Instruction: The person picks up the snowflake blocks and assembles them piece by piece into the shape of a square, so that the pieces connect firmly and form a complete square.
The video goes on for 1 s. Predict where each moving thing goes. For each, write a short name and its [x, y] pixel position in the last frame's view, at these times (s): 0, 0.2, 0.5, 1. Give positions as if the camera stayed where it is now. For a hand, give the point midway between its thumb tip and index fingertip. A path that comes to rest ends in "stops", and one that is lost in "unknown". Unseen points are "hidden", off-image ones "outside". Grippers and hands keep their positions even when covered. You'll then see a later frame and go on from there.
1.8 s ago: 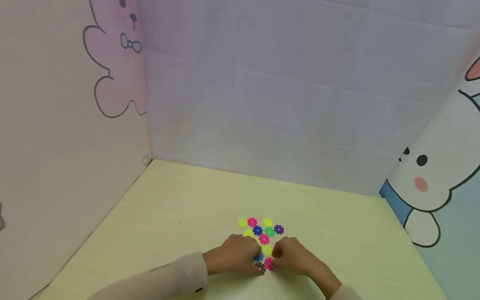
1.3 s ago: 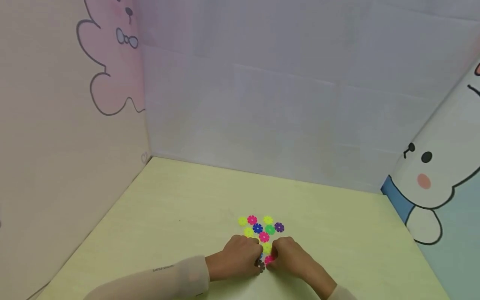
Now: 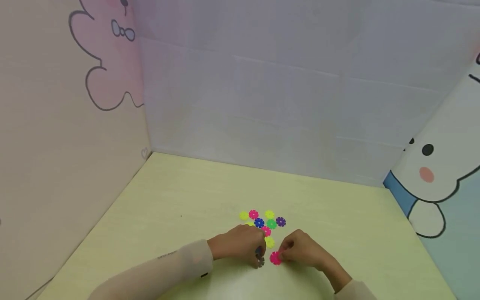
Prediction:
brown snowflake block: [259, 262] [257, 263] [265, 230] [264, 216]
pink snowflake block: [276, 258] [278, 256] [283, 235] [275, 220]
left hand: [258, 264] [257, 261] [261, 234] [261, 218]
right hand: [278, 258] [280, 255] [284, 235] [276, 222]

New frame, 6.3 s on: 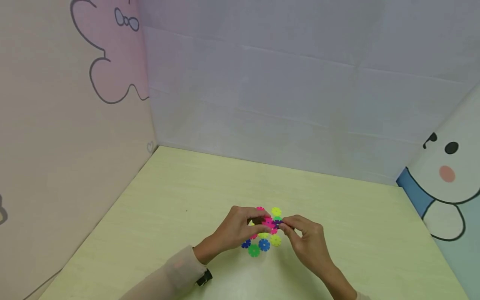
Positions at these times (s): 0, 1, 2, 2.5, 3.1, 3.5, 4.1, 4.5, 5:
brown snowflake block: [257, 221] [239, 221] [250, 217] [250, 222] hidden hidden hidden hidden hidden
pink snowflake block: [268, 223] [250, 224] [260, 221] [260, 224] [253, 225] [250, 225] [243, 220] [243, 222] [240, 219]
purple snowflake block: [277, 223] [260, 226] [271, 222] [271, 226] [262, 226] [257, 227] [250, 222] stops
yellow snowflake block: [275, 240] [275, 239] [281, 225] [282, 228] [272, 229] [267, 229] [260, 225] stops
light blue snowflake block: [264, 245] [264, 245] [264, 245] [264, 245] [264, 245] [264, 245] [264, 244] [266, 245] [280, 225]
left hand: [271, 227] [251, 226] [261, 221] [262, 226] [269, 230] [266, 233] [260, 227] stops
right hand: [277, 225] [273, 243] [282, 225] [281, 228] [272, 230] [268, 230] [265, 250] [267, 246] [280, 227]

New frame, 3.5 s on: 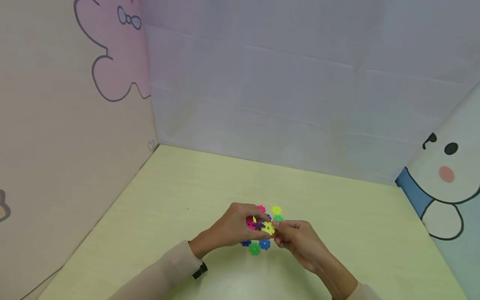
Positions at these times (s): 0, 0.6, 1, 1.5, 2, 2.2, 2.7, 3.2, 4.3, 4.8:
brown snowflake block: hidden hidden hidden hidden hidden hidden hidden [241, 233] [229, 221] [249, 225]
pink snowflake block: [251, 223] [245, 219] [245, 220] [242, 217] [244, 220] [244, 219] [242, 219] [247, 229] [231, 216] [249, 221]
purple snowflake block: [259, 225] [252, 220] [252, 221] [251, 218] [253, 220] [252, 220] [250, 218] hidden [232, 208] [250, 214]
yellow snowflake block: [269, 227] [262, 223] [262, 224] [260, 221] [263, 223] [263, 223] [261, 221] [256, 221] [235, 202] [251, 209]
light blue snowflake block: [265, 244] [265, 242] [267, 244] [281, 223] [275, 225] [274, 224] [270, 219] [262, 214] [238, 194] [253, 202]
green snowflake block: [254, 248] [254, 248] [254, 248] [254, 248] [254, 248] [254, 248] [254, 248] [254, 248] [254, 245] [273, 207]
left hand: [268, 231] [262, 226] [261, 226] [260, 224] [262, 226] [263, 225] [262, 222] [258, 217] [234, 195] [248, 204]
right hand: [269, 228] [266, 248] [268, 244] [281, 226] [277, 228] [275, 227] [271, 223] [261, 216] [252, 247] [274, 209]

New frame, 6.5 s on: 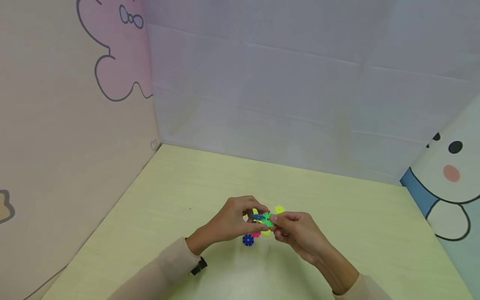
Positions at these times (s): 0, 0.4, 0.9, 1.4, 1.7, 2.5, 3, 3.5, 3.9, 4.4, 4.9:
brown snowflake block: [251, 233] [243, 235] [244, 236] [243, 234] [248, 235] [254, 238] [251, 236] [252, 238] [252, 241] [246, 241] [246, 240]
pink snowflake block: hidden [244, 231] [245, 232] [244, 229] [249, 231] hidden hidden hidden [253, 237] [247, 236] [248, 236]
purple snowflake block: hidden hidden hidden [246, 224] [250, 225] hidden hidden hidden [255, 230] [249, 230] [249, 230]
light blue snowflake block: [258, 217] [245, 210] [245, 211] [245, 209] [250, 210] [254, 214] [253, 214] [254, 213] [254, 212] [250, 213] [249, 213]
green snowflake block: [268, 219] [255, 213] [256, 214] [256, 212] [260, 213] [265, 218] [264, 217] [265, 216] [264, 214] [260, 214] [260, 214]
green snowflake block: [281, 220] [281, 220] [281, 218] [284, 211] [278, 213] [274, 217] [274, 217] [274, 217] [274, 213] [271, 216] [270, 216]
left hand: [267, 222] [254, 216] [255, 217] [255, 214] [260, 214] [264, 219] [264, 218] [269, 219] [270, 218] [264, 218] [263, 218]
right hand: [268, 221] [284, 213] [280, 221] [285, 213] [281, 215] [277, 221] [276, 221] [276, 220] [277, 215] [283, 205] [279, 210]

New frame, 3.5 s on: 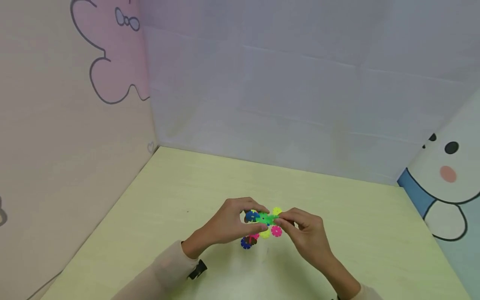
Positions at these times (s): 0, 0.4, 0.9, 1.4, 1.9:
right hand: [274, 223] [275, 218] [281, 207] [277, 212] [286, 216]

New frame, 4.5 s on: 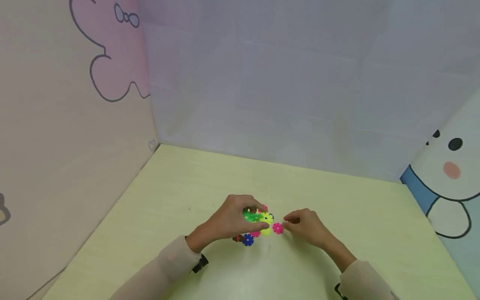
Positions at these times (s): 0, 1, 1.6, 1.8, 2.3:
pink snowflake block: [278, 228] [284, 215] [281, 217] stops

